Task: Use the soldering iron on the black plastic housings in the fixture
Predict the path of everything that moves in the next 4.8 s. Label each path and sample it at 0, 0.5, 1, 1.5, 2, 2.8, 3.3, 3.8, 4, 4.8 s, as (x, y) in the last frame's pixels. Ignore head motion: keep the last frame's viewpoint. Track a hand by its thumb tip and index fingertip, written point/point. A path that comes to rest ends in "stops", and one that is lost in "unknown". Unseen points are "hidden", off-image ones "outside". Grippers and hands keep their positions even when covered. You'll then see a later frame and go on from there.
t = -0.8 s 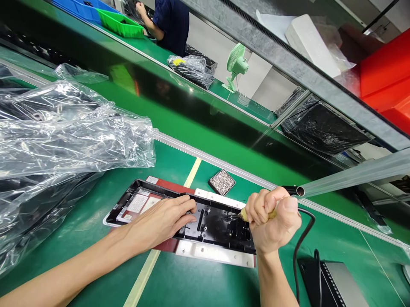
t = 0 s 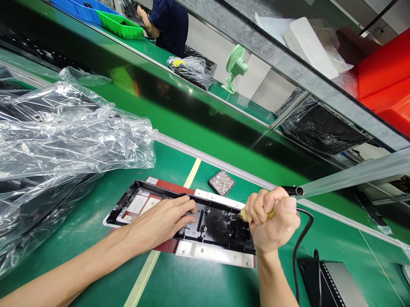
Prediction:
yellow-handled soldering iron: (255, 214) (256, 214) (256, 214) (259, 213) (270, 212) (228, 236) (219, 232) stops
right hand: (286, 193)/(270, 214) (289, 192)/(272, 212) (284, 192)/(272, 213) (286, 193)/(273, 211) (322, 190)/(300, 211) (281, 202)/(260, 235) (261, 200)/(243, 230) (250, 199)/(235, 230) (247, 201)/(234, 232) (247, 205)/(235, 231)

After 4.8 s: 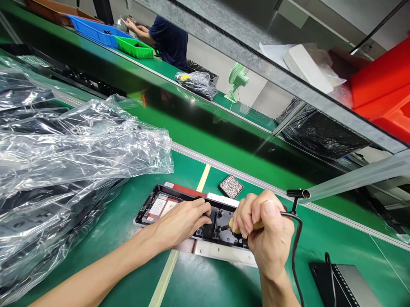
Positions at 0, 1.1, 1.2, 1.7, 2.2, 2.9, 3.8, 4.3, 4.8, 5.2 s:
yellow-handled soldering iron: (242, 224) (264, 217) (266, 217) (259, 218) (263, 215) (261, 220) (266, 223) (261, 221) stops
left hand: (209, 217)/(206, 221) (300, 218)/(303, 208) (302, 223)/(297, 221) (291, 221)/(292, 218) (279, 208)/(283, 212) (284, 209)/(280, 216) (285, 215)/(279, 217) (281, 211)/(279, 214) (284, 211)/(281, 216) (283, 211)/(283, 216)
right hand: (265, 201)/(256, 224) (266, 208)/(250, 226) (275, 207)/(247, 228) (294, 227)/(241, 228) (276, 210)/(252, 224) (278, 210)/(250, 220) (275, 210)/(245, 218) (270, 207)/(246, 218) (272, 207)/(248, 218) (268, 206)/(250, 220)

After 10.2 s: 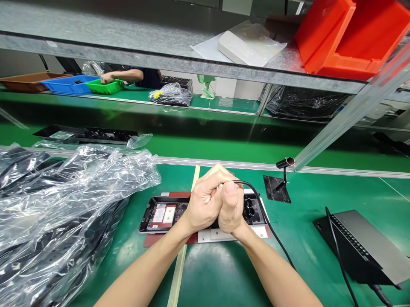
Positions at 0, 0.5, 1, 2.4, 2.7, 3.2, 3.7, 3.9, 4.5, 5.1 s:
right hand: (221, 183)/(224, 202) (221, 182)/(221, 199) (222, 182)/(222, 200) (219, 181)/(221, 199) (218, 182)/(218, 200) (220, 180)/(216, 199) (219, 181)/(217, 200) (219, 181)/(219, 200) stops

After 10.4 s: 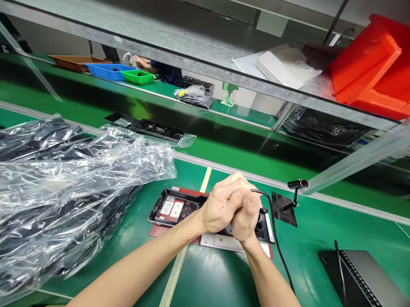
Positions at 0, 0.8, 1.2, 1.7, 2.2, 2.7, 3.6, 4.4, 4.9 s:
yellow-handled soldering iron: (238, 205) (225, 207) stops
left hand: (249, 192)/(263, 197) (203, 206)/(200, 213) stops
right hand: (248, 193)/(237, 209) (241, 181)/(234, 203) stops

